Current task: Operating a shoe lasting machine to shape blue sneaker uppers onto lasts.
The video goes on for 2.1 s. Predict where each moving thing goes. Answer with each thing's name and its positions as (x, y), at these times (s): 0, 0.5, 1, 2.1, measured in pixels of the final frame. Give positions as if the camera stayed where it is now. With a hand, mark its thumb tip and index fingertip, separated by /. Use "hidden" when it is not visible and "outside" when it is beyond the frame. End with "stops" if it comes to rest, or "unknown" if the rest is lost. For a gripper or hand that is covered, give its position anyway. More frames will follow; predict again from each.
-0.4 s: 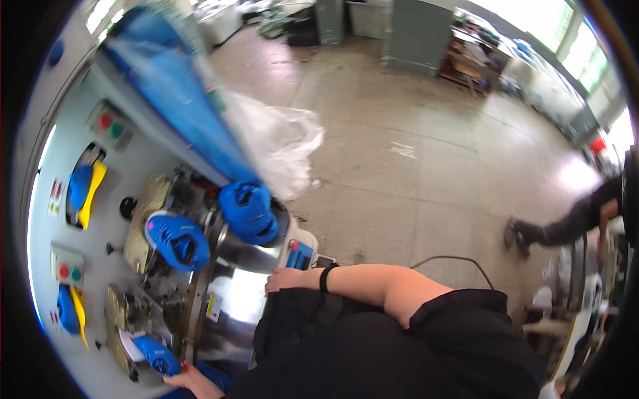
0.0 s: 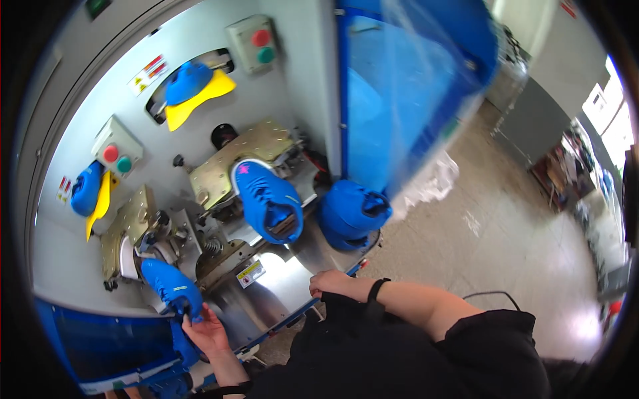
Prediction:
blue sneaker upper: (172, 286) (238, 263) (226, 304) (172, 343)
left hand: (183, 314)/(188, 302) (248, 305)/(244, 284) (220, 322)/(216, 301) (222, 305)/(232, 296)
right hand: (314, 295)/(314, 292) (273, 282)/(261, 261) (269, 312)/(255, 292) (342, 196)/(342, 171)

